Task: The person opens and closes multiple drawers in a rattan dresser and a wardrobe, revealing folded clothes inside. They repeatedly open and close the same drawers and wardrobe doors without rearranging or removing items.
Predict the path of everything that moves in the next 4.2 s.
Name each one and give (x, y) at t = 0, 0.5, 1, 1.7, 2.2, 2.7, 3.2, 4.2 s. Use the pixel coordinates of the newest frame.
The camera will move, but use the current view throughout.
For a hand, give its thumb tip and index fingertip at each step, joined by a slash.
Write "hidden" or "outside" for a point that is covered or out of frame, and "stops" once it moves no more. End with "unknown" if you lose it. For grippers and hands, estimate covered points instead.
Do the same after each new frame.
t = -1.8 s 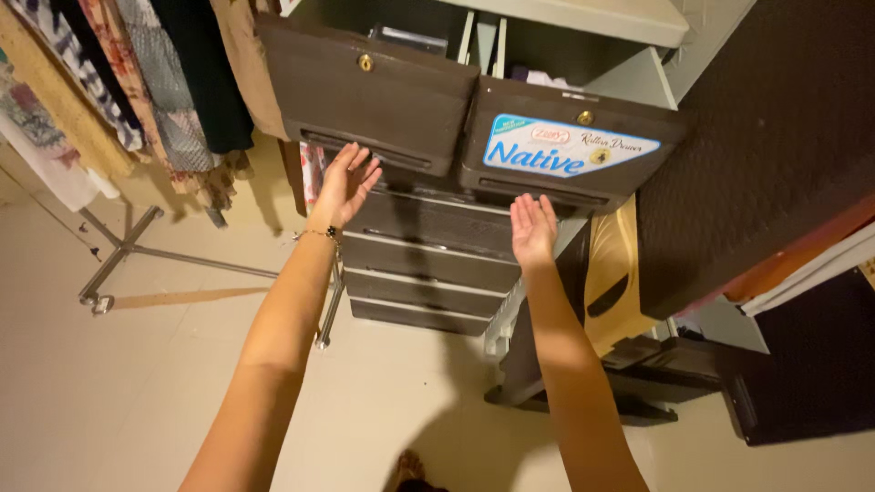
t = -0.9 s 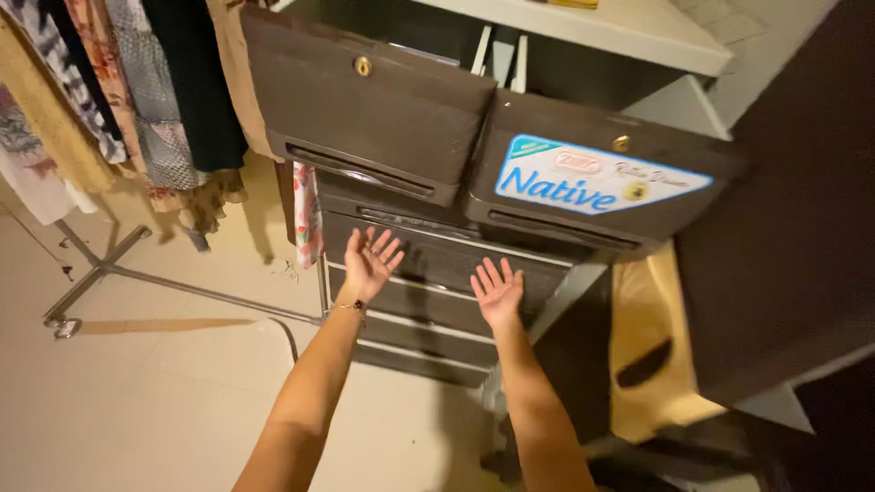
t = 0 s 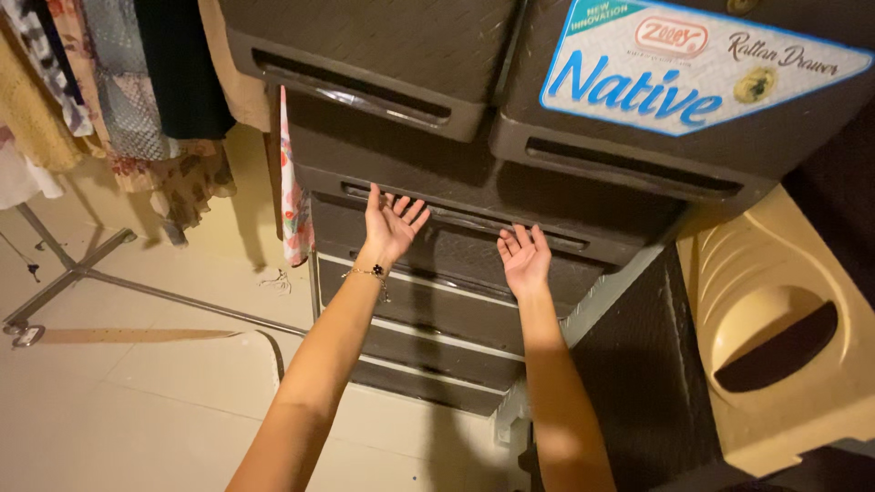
wide brown rattan drawer: (465, 194) (463, 197) (481, 170) hidden hidden hidden hidden hidden
wide brown drawer with pink and yellow clothes: (427, 390) (427, 390) (427, 390) (427, 390) (424, 391) (432, 390) (428, 394) (416, 454)
left hand: (374, 185)/(396, 189) (360, 212)/(391, 202) (323, 296)/(352, 283) (316, 371)/(339, 358) (291, 398)/(312, 383) (289, 404)/(310, 387) (312, 410)/(320, 400) (329, 418)/(340, 407)
right hand: (537, 228)/(521, 224) (532, 253)/(539, 237) (485, 337)/(482, 314) (466, 395)/(453, 384) (461, 402)/(450, 399) (462, 396)/(447, 397) (456, 405)/(449, 398) (455, 401)/(451, 392)

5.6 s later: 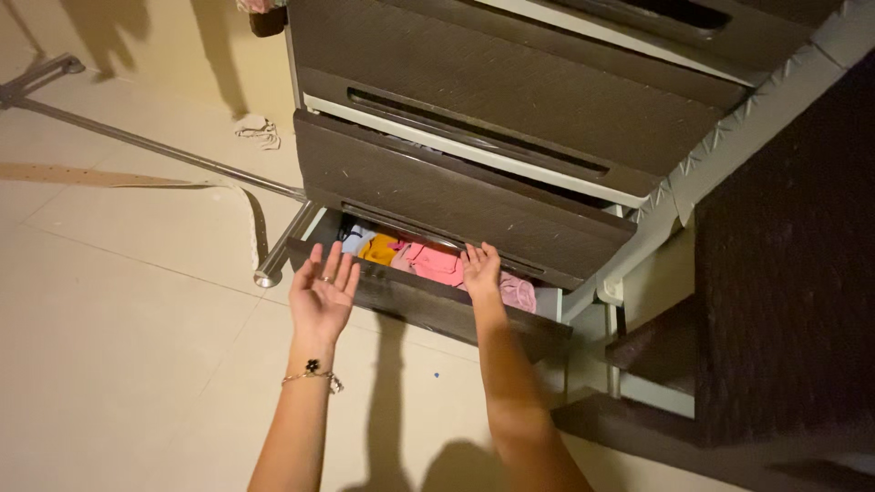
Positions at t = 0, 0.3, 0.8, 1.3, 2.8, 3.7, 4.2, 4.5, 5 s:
wide brown drawer with satin clothes: (670, 21) (670, 21) (670, 21) (670, 21) (670, 21) outside outside (584, 18) outside
wide brown drawer with grey clothes: (499, 93) (499, 93) (499, 93) (505, 92) (470, 99) stops
wide brown drawer with purple clothes: (458, 202) (452, 216) (427, 207) stops
left hand: (310, 261)/(319, 245) (301, 248)/(312, 229) (299, 236)/(310, 214) (291, 239)/(303, 214) (296, 234)/(308, 210) (275, 225)/(288, 197) (336, 269)/(315, 246) (331, 256)/(313, 235) (315, 135)/(261, 60)
right hand: (486, 240)/(480, 239) (483, 254)/(475, 251) (469, 252)/(465, 248) (519, 144)/(514, 137) (490, 167)/(480, 162) outside outside/(598, 5) (595, 8)/(590, 21) (567, 3)/outside

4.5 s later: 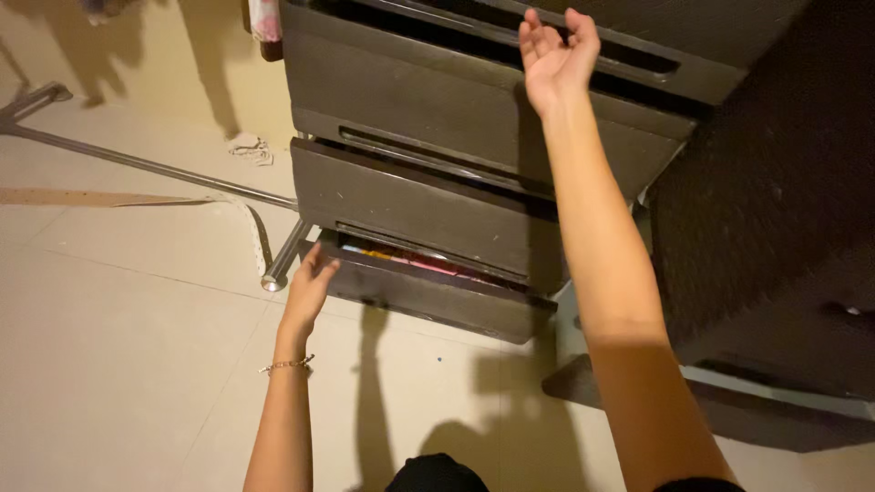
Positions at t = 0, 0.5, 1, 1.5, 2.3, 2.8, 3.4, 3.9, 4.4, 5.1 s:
wide brown drawer with satin clothes: (561, 25) outside stops
left hand: (335, 263)/(316, 245) (318, 142)/(266, 76) outside outside outside outside outside outside outside outside
right hand: (570, 15)/(566, 27) (544, 10)/outside outside outside outside outside outside outside outside outside

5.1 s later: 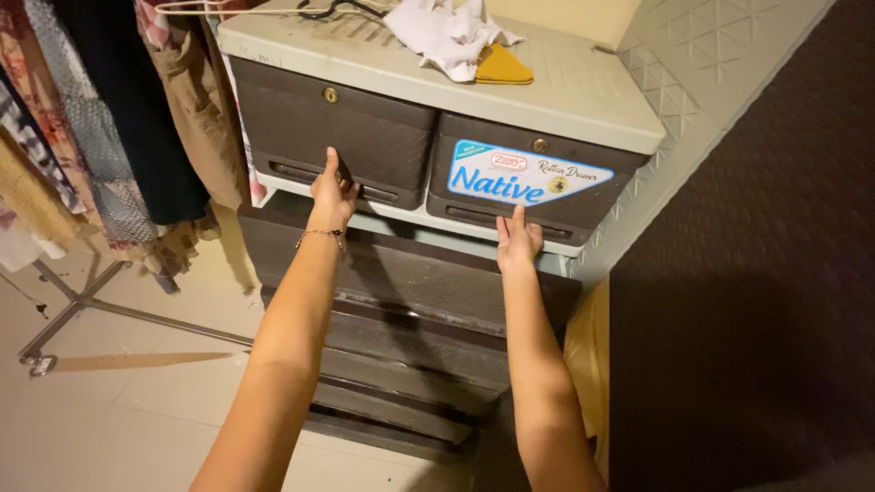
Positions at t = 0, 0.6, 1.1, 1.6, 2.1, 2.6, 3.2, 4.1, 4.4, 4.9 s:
wide brown rattan drawer: (410, 276) (410, 276) (411, 270) (419, 256) stops
wide brown drawer with satin clothes: (407, 342) (407, 342) (407, 342) (407, 342) (407, 342) (396, 330) (398, 309) (417, 310) stops
left hand: (329, 151)/(336, 168) (309, 216)/(303, 224) (341, 241)/(315, 266) (359, 233)/(328, 253) (352, 243)/(324, 255) (323, 291)/(301, 304) (302, 289)/(327, 292) (315, 305)/(329, 305) (334, 336)/(317, 335) (375, 324)/(346, 311)
right hand: (520, 207)/(520, 215) (516, 278)/(527, 275) (513, 287)/(497, 306) (516, 277)/(502, 283) (504, 276)/(499, 287) (482, 329)/(476, 333) (499, 338)/(480, 330) (481, 341)/(476, 340) (443, 364)/(478, 359) (448, 353)/(475, 345)

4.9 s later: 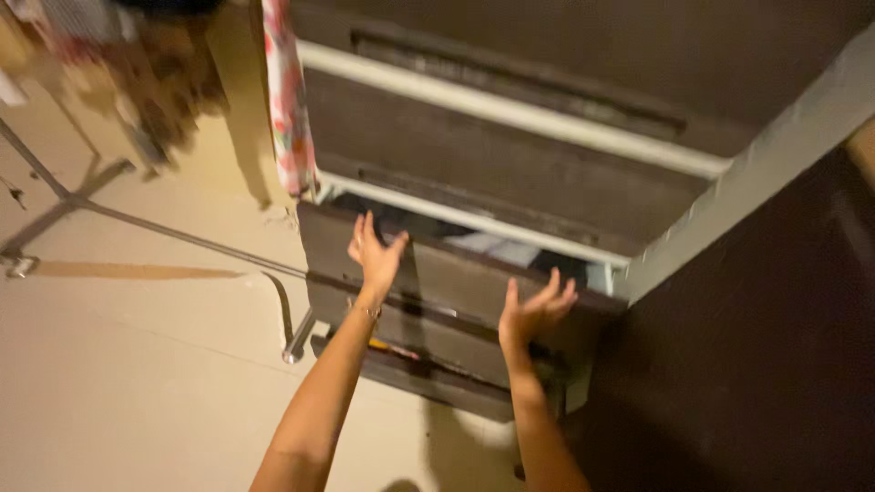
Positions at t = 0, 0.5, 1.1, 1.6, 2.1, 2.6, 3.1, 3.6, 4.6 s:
wide brown drawer with grey clothes: (444, 276) (444, 276) (444, 276) (444, 276) (469, 249) (476, 238) (476, 222) (482, 204) (482, 204)
wide brown drawer with purple clothes: (435, 339) (435, 339) (435, 339) (435, 339) (435, 339) (435, 339) (435, 339) (435, 339) (451, 320)
left hand: (406, 236)/(365, 212) (452, 145)/(429, 146) (458, 122)/(440, 119) (373, 188)/(359, 174) (395, 206)/(350, 217) (404, 198)/(355, 223) (408, 182)/(363, 203) (378, 218)/(355, 209) (400, 269)/(366, 281)
right hand: (511, 282)/(558, 271) (581, 168)/(579, 164) (583, 146)/(574, 161) (566, 200)/(559, 202) (553, 247)/(583, 286) (558, 239)/(591, 278) (554, 222)/(586, 264) (549, 231)/(582, 245) (520, 311)/(545, 344)

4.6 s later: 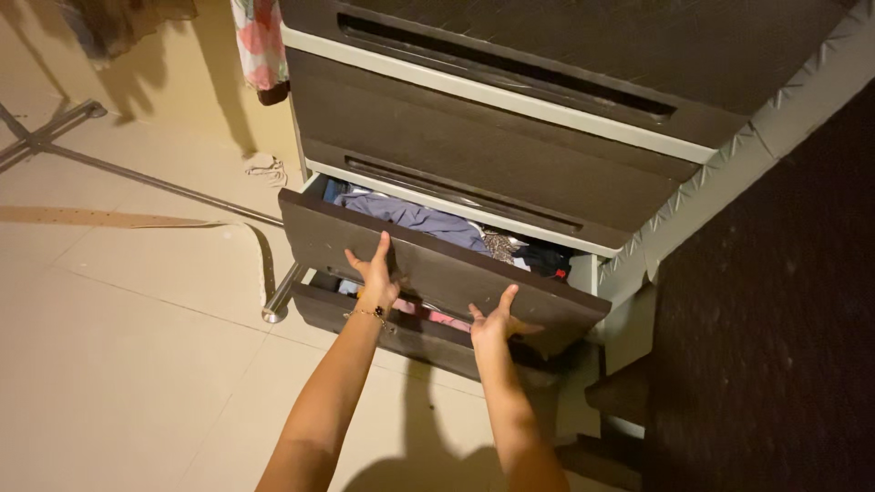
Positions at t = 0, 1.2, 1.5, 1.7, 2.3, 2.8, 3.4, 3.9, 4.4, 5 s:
wide brown drawer with purple clothes: (437, 276) (443, 258) (438, 228) stops
wide brown drawer with pink and yellow clothes: (417, 338) (417, 338) (417, 338) (410, 363) (410, 346) (425, 304) (420, 292) (417, 279) stops
left hand: (385, 235)/(348, 251) (366, 235)/(358, 235) (317, 266)/(310, 256) (306, 277)/(295, 272) (344, 290)/(360, 283) (357, 271)/(373, 274) (345, 264)/(360, 274) (269, 195)/(288, 198) (257, 27)/(291, 45) outside
right hand: (514, 286)/(539, 323) (524, 260)/(544, 302) (508, 286)/(534, 295) (495, 315)/(502, 307) (509, 342)/(487, 344) (480, 333)/(488, 318) (515, 321)/(498, 320) (480, 261)/(472, 265) (552, 155)/(533, 154) outside

